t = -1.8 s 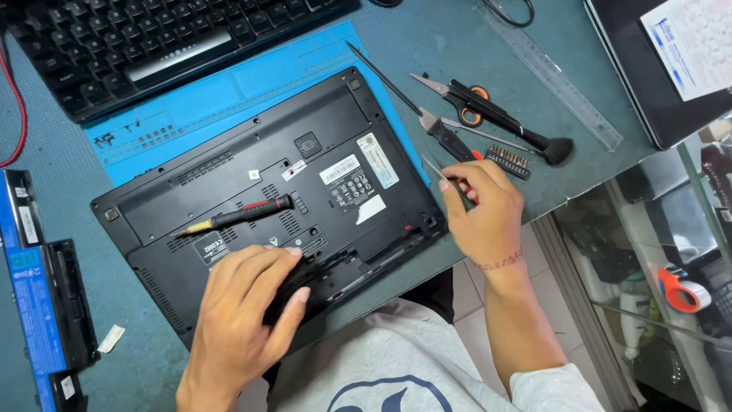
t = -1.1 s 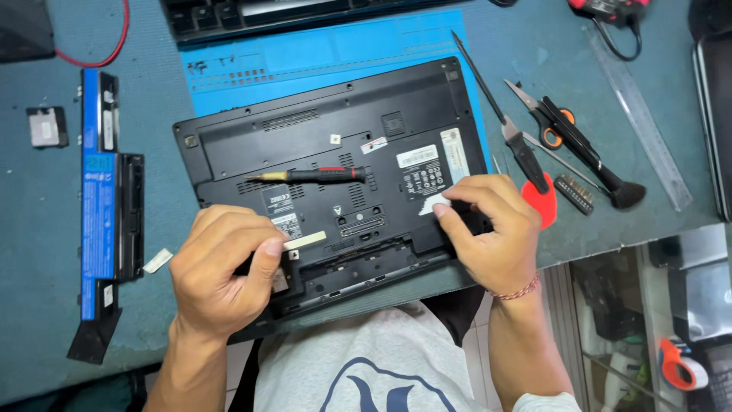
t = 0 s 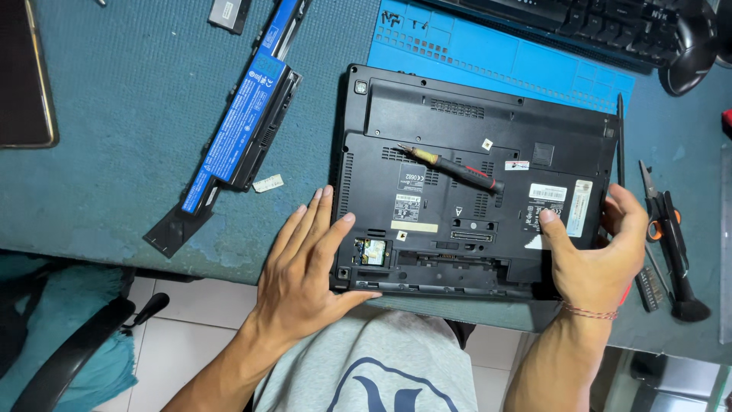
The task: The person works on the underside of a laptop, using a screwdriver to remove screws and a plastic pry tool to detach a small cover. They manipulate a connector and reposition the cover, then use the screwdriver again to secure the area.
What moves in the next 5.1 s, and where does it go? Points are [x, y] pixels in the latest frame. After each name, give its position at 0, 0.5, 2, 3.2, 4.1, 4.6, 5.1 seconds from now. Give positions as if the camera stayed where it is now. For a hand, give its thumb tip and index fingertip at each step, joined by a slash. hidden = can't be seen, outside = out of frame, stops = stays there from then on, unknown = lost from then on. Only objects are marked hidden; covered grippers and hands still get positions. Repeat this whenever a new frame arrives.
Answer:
left hand: [383, 301]/[350, 224] [370, 303]/[334, 227] [383, 307]/[364, 253] [398, 311]/[352, 228] [391, 310]/[357, 244] [395, 296]/[364, 256] [392, 291]/[365, 257]
right hand: [550, 221]/[614, 195] [571, 202]/[628, 179] [552, 187]/[610, 170] [373, 252]/[372, 254] [376, 249]/[373, 255] [375, 251]/[371, 260] [387, 260]/[376, 259]

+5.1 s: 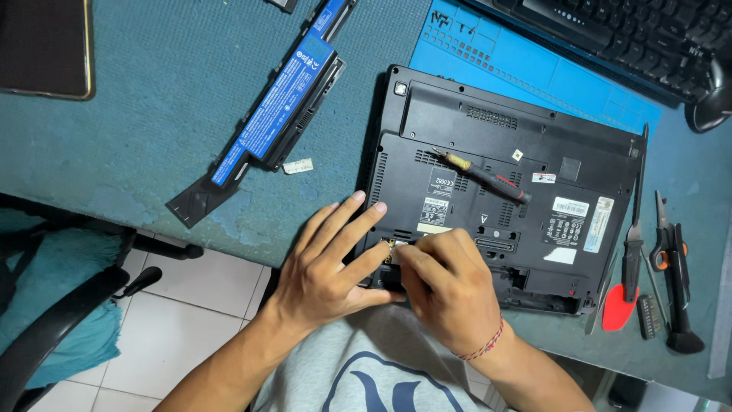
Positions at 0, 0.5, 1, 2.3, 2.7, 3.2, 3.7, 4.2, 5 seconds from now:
black and red screwdriver with yellow neck: [484, 176] [484, 176] [484, 176] [484, 176] [483, 171] [577, 273] [628, 263] hidden hidden
left hand: [409, 290]/[388, 253] [414, 298]/[385, 252] [409, 298]/[387, 254] [378, 221]/[368, 166] [383, 208]/[370, 161] [437, 265]/[440, 239] [464, 247]/[463, 247] [402, 211]/[374, 164] [396, 225]/[362, 215]
right hand: [409, 258]/[399, 256] [409, 267]/[403, 256] [401, 256]/[401, 255] [572, 206]/[597, 187] [460, 176]/[460, 167] [567, 259]/[566, 257] [612, 247]/[619, 243] [588, 219]/[614, 228] [594, 211]/[602, 230]

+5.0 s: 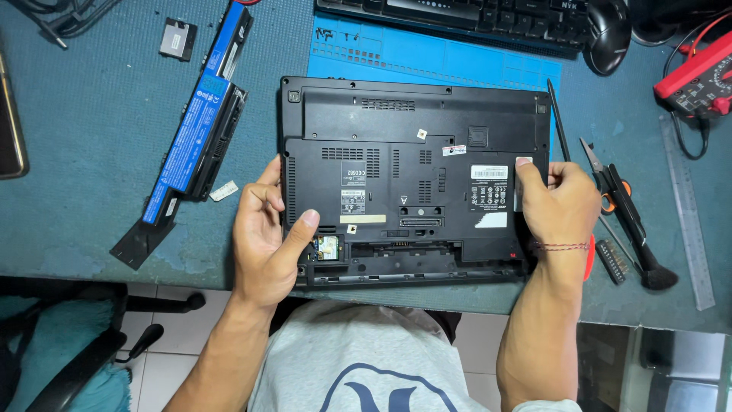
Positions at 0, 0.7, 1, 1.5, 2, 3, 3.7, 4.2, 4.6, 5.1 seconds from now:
black laptop: [414, 183] [421, 167] [439, 142] [449, 148] [460, 165] [453, 173] [444, 169] [423, 188] [419, 192] [418, 193]
left hand: [311, 222]/[279, 219] [286, 193]/[257, 200] [286, 162]/[257, 162] [279, 172]/[286, 129] [275, 185]/[280, 161] [271, 166]/[276, 146] [277, 168]/[280, 133] [300, 223]/[271, 161] [294, 254]/[272, 163] [280, 259]/[289, 269]
right hand: [520, 170]/[537, 187] [546, 158]/[558, 166] [572, 142]/[587, 138] [588, 157]/[599, 146] [604, 187]/[621, 186] [595, 181]/[613, 164] [568, 178]/[586, 158] [514, 186]/[535, 166] [510, 192]/[542, 172] [509, 194]/[546, 174]

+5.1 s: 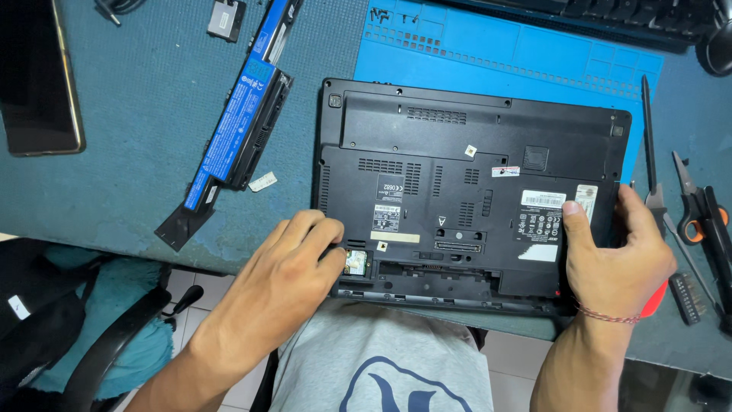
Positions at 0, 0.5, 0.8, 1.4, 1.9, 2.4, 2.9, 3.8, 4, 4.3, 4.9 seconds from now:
black laptop: [467, 199] [467, 199] [467, 199] [467, 199] [464, 202] [517, 163] [530, 176] [530, 165] [532, 167] [535, 160] [545, 159]
left hand: [314, 261]/[323, 274] [311, 266]/[335, 262] [316, 258]/[336, 257] [337, 274]/[321, 218] [323, 265]/[318, 247] [295, 233]/[282, 227] [298, 214]/[273, 211] [291, 199]/[321, 159] [300, 195]/[320, 163] [304, 193]/[322, 152] [301, 194]/[323, 153]
right hand: [574, 212]/[624, 193] [572, 211]/[623, 193] [571, 212]/[624, 193] [578, 207]/[636, 184] [594, 169]/[612, 231] outside/[720, 179] outside [731, 227]/outside [725, 299]/outside [364, 287]/[363, 257] [321, 297]/[342, 237]

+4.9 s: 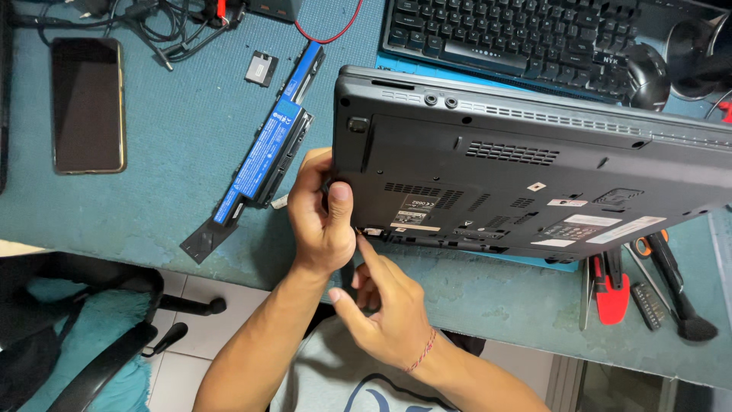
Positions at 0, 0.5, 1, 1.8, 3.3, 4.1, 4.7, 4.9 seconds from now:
black laptop: [520, 175] [520, 177] [517, 182] [513, 176] [464, 178] [453, 211] [445, 210] [447, 213]
left hand: [342, 194]/[351, 169] [339, 188]/[354, 168] [340, 191]/[353, 170] [337, 194]/[350, 168] [322, 183]/[336, 185] [346, 189]/[334, 203] [335, 202]/[327, 179] [339, 267]/[333, 250]
right hand: [337, 299]/[357, 245] [353, 245]/[358, 241] [357, 240]/[362, 244] [355, 275]/[361, 251] [566, 180]/[587, 167] [533, 221]/[557, 241] [525, 221]/[567, 262] [527, 223]/[564, 259]

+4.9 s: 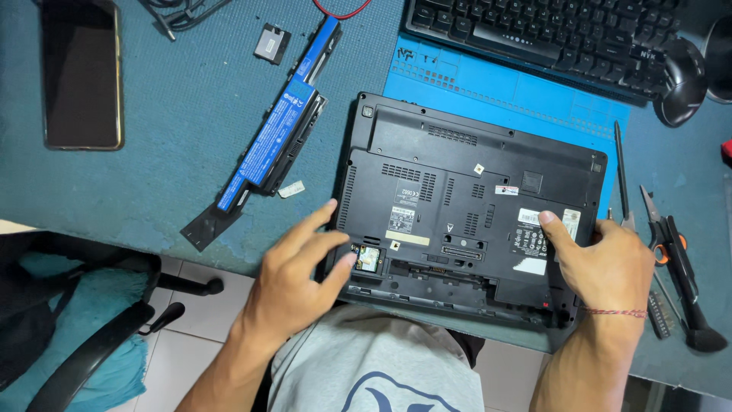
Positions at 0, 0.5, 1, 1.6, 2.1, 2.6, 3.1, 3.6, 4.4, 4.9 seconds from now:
left hand: [351, 262]/[346, 243] [358, 271]/[360, 253] [362, 271]/[360, 253] [372, 284]/[349, 253] [370, 279]/[353, 256] [367, 279]/[354, 255] stops
right hand: [546, 222]/[581, 262] [549, 223]/[581, 259] [547, 223]/[582, 244] [365, 257]/[363, 256] [369, 257]/[368, 258] [371, 256]/[364, 261] [379, 257]/[372, 260] [376, 264]/[369, 263] [374, 273]/[366, 260] [374, 272]/[369, 259]

